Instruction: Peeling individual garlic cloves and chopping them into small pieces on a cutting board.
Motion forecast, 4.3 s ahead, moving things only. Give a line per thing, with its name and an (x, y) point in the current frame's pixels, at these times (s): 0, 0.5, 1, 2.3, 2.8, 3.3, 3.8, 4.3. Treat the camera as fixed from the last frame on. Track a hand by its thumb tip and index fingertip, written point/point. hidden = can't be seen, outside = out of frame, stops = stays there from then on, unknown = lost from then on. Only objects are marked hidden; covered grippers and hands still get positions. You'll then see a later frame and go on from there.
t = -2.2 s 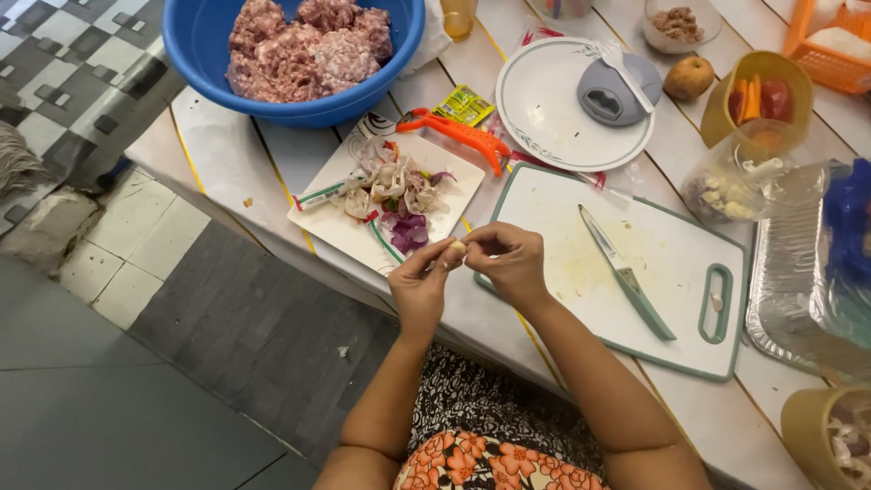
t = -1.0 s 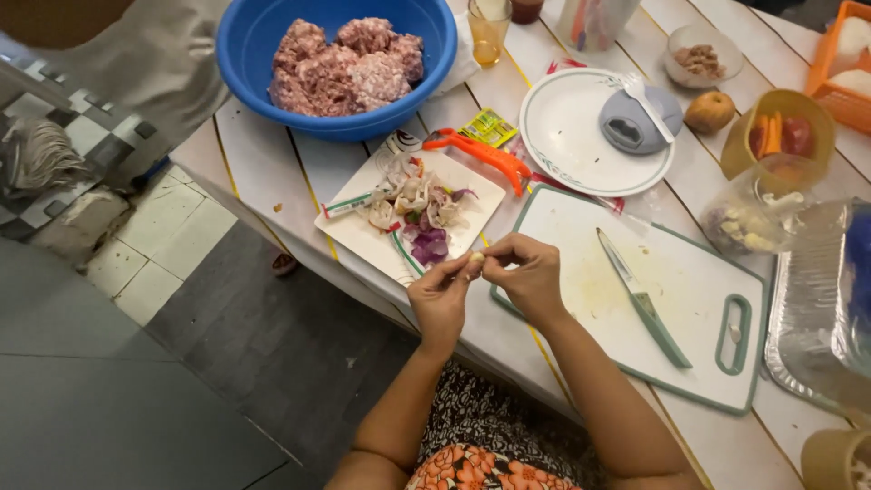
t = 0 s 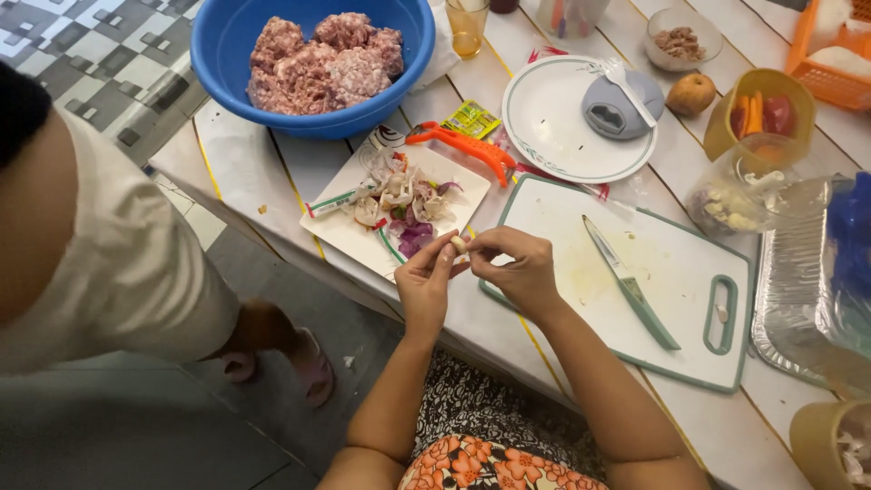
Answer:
pale yellow garlic clove: (459, 244) (460, 250) (450, 249) (456, 244) (447, 253) (399, 242) (401, 241) (435, 256)
left hand: (452, 247)/(454, 229) (461, 255)/(460, 237) (453, 258)/(452, 235) (455, 257)/(450, 228) (442, 253)/(442, 227) (402, 247)/(387, 223) (405, 246)/(391, 221) (443, 259)/(435, 241)
right hand: (463, 253)/(466, 249) (464, 264)/(466, 255) (460, 253)/(455, 252) (458, 248)/(460, 246) (455, 248)/(453, 244) (452, 189)/(449, 181) (445, 197)/(443, 190) (493, 205)/(495, 189)

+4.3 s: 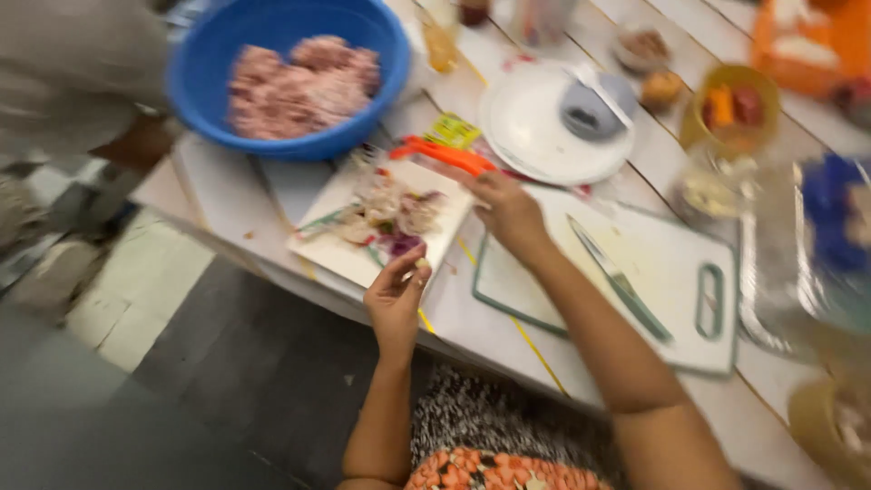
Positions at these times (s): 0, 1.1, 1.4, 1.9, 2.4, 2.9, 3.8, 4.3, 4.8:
green-handled knife: (616, 278) (623, 304) (619, 306) (608, 282) (597, 285) (604, 293) (606, 303) (599, 293) (614, 298)
pale yellow garlic clove: (422, 264) (571, 274) stops
left hand: (430, 266)/(421, 249) (570, 287)/(574, 277) (565, 280)/(571, 273) (559, 285)/(567, 273) (561, 283)/(568, 274) (557, 284)/(566, 272) (556, 286)/(565, 272) (559, 284)/(568, 271) (565, 277)/(567, 271)
right hand: (476, 208)/(477, 192) (624, 345)/(612, 315) (617, 354)/(613, 315) (609, 337)/(604, 297) (607, 343)/(593, 299) (611, 353)/(601, 308) (613, 362)/(603, 313) (608, 356)/(597, 307) (615, 358)/(611, 312)

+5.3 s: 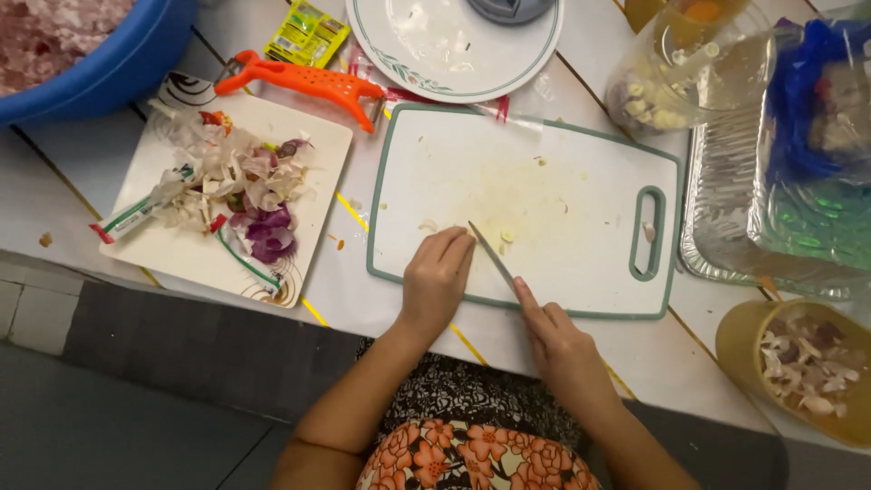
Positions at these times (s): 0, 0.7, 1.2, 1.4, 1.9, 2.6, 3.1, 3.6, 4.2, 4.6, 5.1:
green-handled knife: (513, 282) (515, 281) (522, 267) (515, 277) (509, 277) (579, 252) (596, 262) (587, 260) (610, 262) (631, 266) (667, 271)
pale yellow garlic clove: (472, 234) (481, 234) (483, 236) (484, 236) (484, 234) (506, 232) (493, 223) (493, 221) (498, 222) (502, 233) (709, 34)
left hand: (472, 242)/(472, 238) (472, 239)/(480, 235) (475, 243)/(483, 238) (475, 243)/(483, 238) (473, 243)/(480, 238) (496, 227)/(514, 206) (501, 256)/(507, 253) (421, 212)/(427, 202) (503, 246)/(506, 239) (494, 251)/(503, 243) (711, 56)/(713, 34)
right hand: (532, 330)/(519, 283) (532, 329)/(523, 282) (533, 308)/(521, 266) (532, 317)/(516, 274) (529, 318)/(509, 275) (590, 291)/(582, 247) (599, 291)/(604, 257) (593, 290)/(603, 260) (605, 288)/(620, 259) (619, 288)/(637, 261) (651, 288)/(677, 264)

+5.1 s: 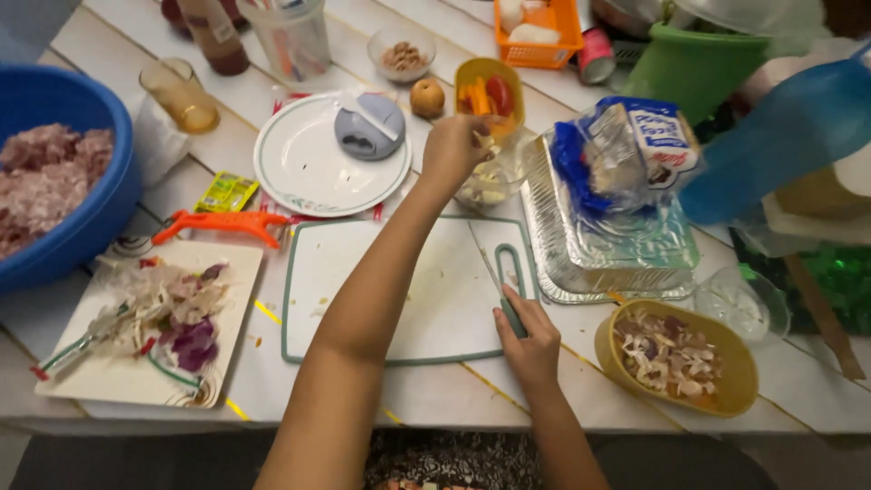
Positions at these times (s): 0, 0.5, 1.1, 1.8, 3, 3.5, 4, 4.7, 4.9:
left hand: (489, 153)/(485, 141) (476, 157)/(479, 152) (474, 261)/(481, 259) (460, 183)/(463, 180) (419, 270)/(421, 267) (449, 289)/(439, 278) (672, 328)/(673, 324) (94, 377)/(85, 365) (106, 355)/(88, 351)
right hand: (496, 309)/(504, 286) (501, 310)/(509, 287) (499, 312)/(509, 288) (504, 311)/(515, 288) (500, 310)/(511, 288) (500, 313)/(512, 290) (495, 311)/(502, 288) (507, 306)/(516, 282) (510, 302)/(521, 279)

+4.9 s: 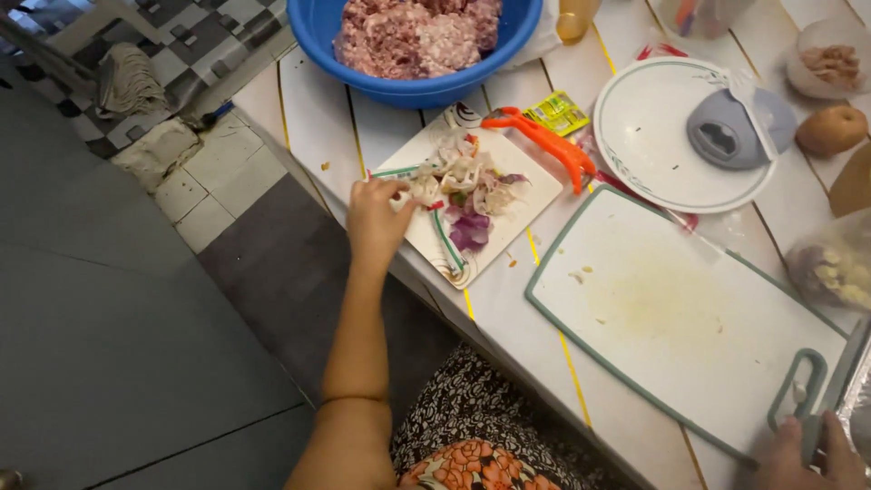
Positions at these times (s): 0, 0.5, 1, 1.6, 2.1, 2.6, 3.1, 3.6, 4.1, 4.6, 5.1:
green-handled knife: (819, 408) (814, 405) (787, 393) (730, 362) stops
left hand: (418, 200)/(408, 189) (423, 204)/(427, 187) (421, 189)/(420, 173) (447, 189)/(444, 171) (444, 189)/(435, 167) (434, 179)/(436, 169) (442, 178)/(443, 169) (449, 181)/(445, 172) (447, 184)/(444, 175) stops
right hand: (791, 420)/(832, 411) (781, 414)/(818, 406) (765, 401)/(801, 391) (576, 229)/(576, 207) (442, 192)/(453, 170) (440, 200)/(448, 170) (450, 197)/(457, 170) (451, 185)/(461, 162) (460, 185)/(464, 168) (481, 180)/(488, 159) (488, 173)/(488, 157)

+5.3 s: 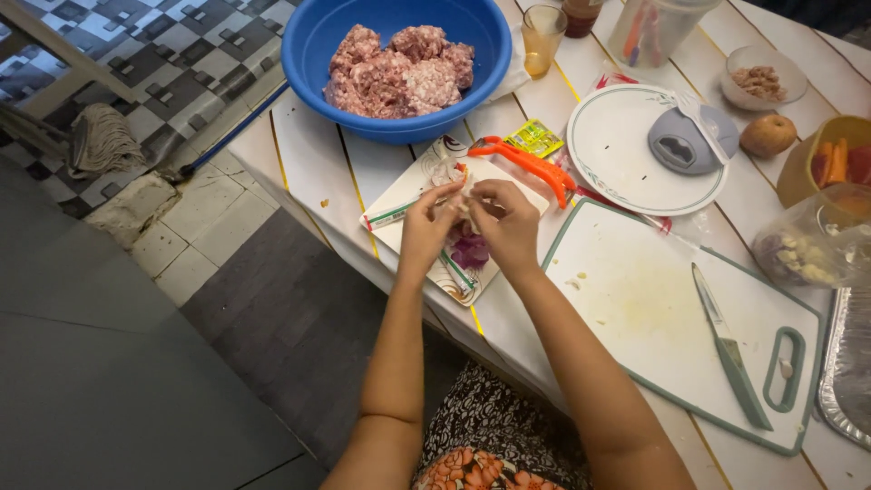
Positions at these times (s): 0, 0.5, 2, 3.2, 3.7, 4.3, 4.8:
white unpeeled garlic clove: hidden hidden (499, 198) (480, 203) (473, 209) (473, 205) (477, 202)
left hand: (463, 202)/(463, 183) (464, 206)/(463, 189) (435, 192)/(431, 166) (471, 212)/(471, 195) (463, 215)/(469, 206) (471, 208)/(464, 193) (473, 206)/(469, 189)
right hand: (470, 201)/(473, 188) (458, 202)/(463, 186) (494, 194)/(500, 182) (478, 207)/(487, 187) (471, 213)/(479, 195) (482, 210)/(487, 191) (496, 204)/(491, 210)

